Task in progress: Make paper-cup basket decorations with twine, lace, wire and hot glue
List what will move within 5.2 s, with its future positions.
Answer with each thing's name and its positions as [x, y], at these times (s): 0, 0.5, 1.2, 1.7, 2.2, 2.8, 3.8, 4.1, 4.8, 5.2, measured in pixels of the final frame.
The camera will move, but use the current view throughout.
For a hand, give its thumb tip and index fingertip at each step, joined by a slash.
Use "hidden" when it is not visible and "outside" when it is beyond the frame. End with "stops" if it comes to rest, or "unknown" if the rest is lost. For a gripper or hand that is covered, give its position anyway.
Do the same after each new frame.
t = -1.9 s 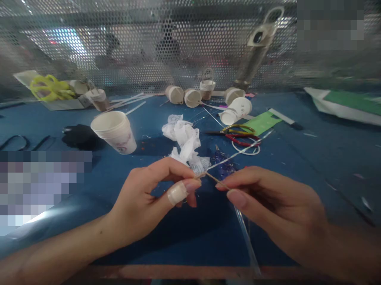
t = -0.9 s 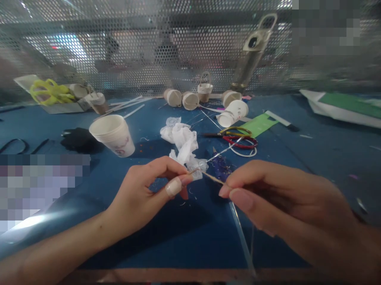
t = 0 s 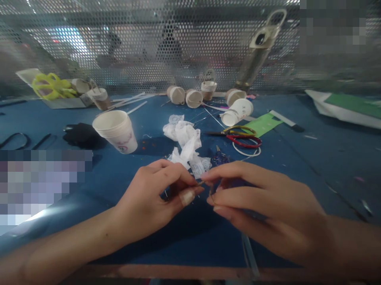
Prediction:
thin silver wire: [202, 182] [204, 188] [211, 189] [211, 167] [206, 174] [201, 179] [205, 179] [204, 184] [209, 189] [217, 181]
brown jute twine: [211, 192] [208, 193] [212, 198] [215, 189] [216, 187] [209, 187] [215, 184] [209, 192] [211, 196] [213, 192]
left hand: [194, 188]/[193, 192] [198, 192]/[196, 196] [209, 199]/[207, 213] [205, 184]/[201, 197] [201, 184]/[199, 192] [190, 183]/[194, 185] [203, 187]/[201, 196] [195, 189]/[201, 194] [205, 191]/[204, 209] [204, 192]/[199, 201]
right hand: [221, 202]/[213, 207] [218, 196]/[210, 205] [225, 200]/[218, 208] [227, 195]/[222, 206] [227, 195]/[222, 203] [224, 192]/[213, 197] [226, 189]/[220, 196] [220, 195]/[213, 203] [221, 195]/[214, 205] [222, 194]/[215, 201]

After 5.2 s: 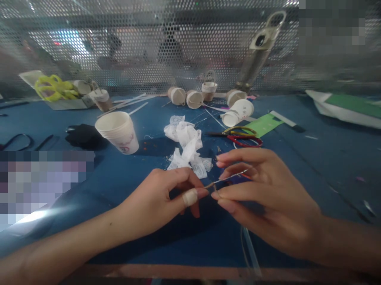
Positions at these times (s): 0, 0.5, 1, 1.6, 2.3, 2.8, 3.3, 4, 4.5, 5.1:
thin silver wire: [219, 181] [223, 180] [226, 182] [216, 185] [225, 185] [224, 186] [229, 188] [229, 189] [230, 193] [231, 188]
brown jute twine: [215, 192] [217, 190] [218, 189] [213, 190] [218, 191] [220, 191] [217, 197] [218, 193] [214, 200] [222, 193]
left hand: [206, 192]/[202, 201] [203, 190]/[200, 197] [199, 190]/[198, 194] [205, 194]/[203, 195] [206, 196]/[199, 201] [204, 195]/[199, 202] [211, 203]/[208, 210] [205, 196]/[203, 205] [204, 197]/[200, 205] [212, 197]/[209, 209]
right hand: [224, 194]/[218, 201] [222, 199]/[217, 209] [228, 200]/[221, 207] [222, 192]/[215, 196] [227, 196]/[220, 202] [226, 197]/[221, 202] [228, 199]/[221, 208] [226, 199]/[219, 206] [223, 201]/[218, 211] [229, 197]/[228, 207]

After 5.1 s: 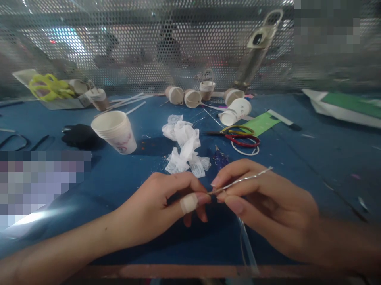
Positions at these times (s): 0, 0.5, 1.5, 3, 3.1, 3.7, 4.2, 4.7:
thin silver wire: [228, 187] [225, 192] [227, 194] [229, 207] [225, 204] [218, 195] [225, 205] [226, 219]
brown jute twine: [219, 192] [216, 193] [215, 199] [215, 208] [213, 208] [208, 194] [213, 203] [216, 218]
left hand: [209, 196]/[206, 209] [199, 196]/[199, 201] [207, 202]/[208, 220] [204, 212]/[208, 226] [205, 213]/[206, 223] [203, 194]/[200, 195] [206, 203]/[199, 202] [206, 222]/[206, 231]
right hand: [226, 196]/[225, 206] [223, 192]/[221, 201] [225, 195]/[219, 207] [217, 204]/[209, 214] [215, 201]/[210, 211] [214, 197]/[212, 202] [220, 200]/[214, 208] [224, 215]/[209, 218]

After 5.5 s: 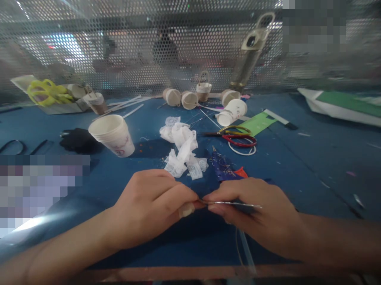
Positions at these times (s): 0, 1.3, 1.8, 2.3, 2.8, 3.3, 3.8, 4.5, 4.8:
thin silver wire: [219, 203] [217, 199] [220, 204] [215, 196] [218, 201] [216, 203] [209, 196] [209, 213] [213, 209]
brown jute twine: [207, 203] [205, 201] [209, 206] [206, 197] [208, 201] [205, 201] [203, 196] [204, 215] [207, 211]
left hand: [199, 204]/[194, 203] [197, 204]/[197, 211] [202, 208]/[202, 229] [198, 201]/[198, 210] [203, 207]/[203, 213] [200, 199]/[199, 204] [197, 198]/[196, 199] [198, 219]/[195, 225] [202, 218]/[200, 224]
right hand: [208, 199]/[202, 205] [209, 195]/[203, 203] [214, 196]/[203, 205] [210, 194]/[205, 196] [214, 196]/[205, 202] [211, 203]/[205, 205] [210, 196]/[205, 200] [210, 215]/[207, 222] [208, 209]/[204, 214]

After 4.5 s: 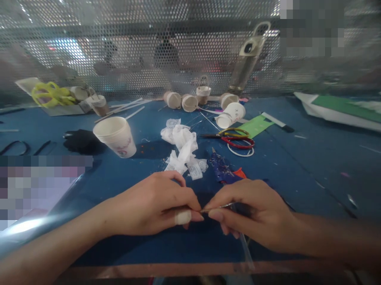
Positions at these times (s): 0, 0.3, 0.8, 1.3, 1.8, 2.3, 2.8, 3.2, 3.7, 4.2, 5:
thin silver wire: [210, 210] [212, 206] [214, 197] [212, 197] [212, 198] [209, 196] [213, 202] [211, 196] [209, 202] [212, 198] [211, 194]
brown jute twine: [204, 211] [207, 208] [208, 197] [207, 199] [207, 199] [207, 196] [209, 203] [208, 196] [206, 201] [208, 199] [207, 194]
left hand: [199, 216]/[196, 221] [203, 214]/[201, 220] [200, 200]/[198, 203] [204, 204]/[202, 215] [204, 202]/[201, 212] [203, 198]/[200, 205] [203, 202]/[203, 222] [202, 197]/[200, 205] [198, 203]/[202, 202] [204, 198]/[201, 200] [201, 193]/[202, 208]
right hand: [211, 212]/[207, 218] [208, 206]/[205, 211] [210, 197]/[207, 199] [210, 194]/[205, 200] [210, 192]/[205, 202] [209, 195]/[205, 197] [211, 195]/[204, 202] [212, 194]/[202, 197] [213, 202]/[204, 203] [207, 201]/[213, 201] [213, 193]/[214, 201]

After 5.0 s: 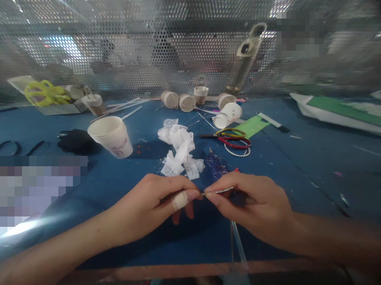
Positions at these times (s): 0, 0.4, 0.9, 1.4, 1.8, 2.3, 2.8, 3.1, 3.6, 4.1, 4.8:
thin silver wire: [206, 194] [206, 195] [204, 192] [205, 194] [205, 199] [200, 186] [202, 191] [202, 194] [205, 205] [204, 195] [203, 200]
brown jute twine: [202, 195] [203, 195] [202, 192] [202, 195] [203, 200] [199, 186] [201, 191] [201, 194] [202, 206] [202, 196] [202, 200]
left hand: [196, 193]/[197, 209] [200, 197]/[197, 209] [193, 195]/[195, 193] [197, 200]/[199, 206] [198, 201]/[198, 214] [187, 187]/[193, 191] [189, 192]/[194, 190] [185, 195]/[188, 200] [197, 207]/[201, 225] [196, 199]/[195, 207] [196, 202]/[199, 215]
right hand: [208, 193]/[209, 201] [206, 197]/[206, 197] [209, 196]/[202, 192] [208, 192]/[206, 196] [207, 201]/[202, 198] [206, 192]/[204, 195] [208, 195]/[209, 200] [203, 195]/[207, 200] [205, 203]/[206, 212] [204, 199]/[204, 199] [209, 201]/[203, 201]

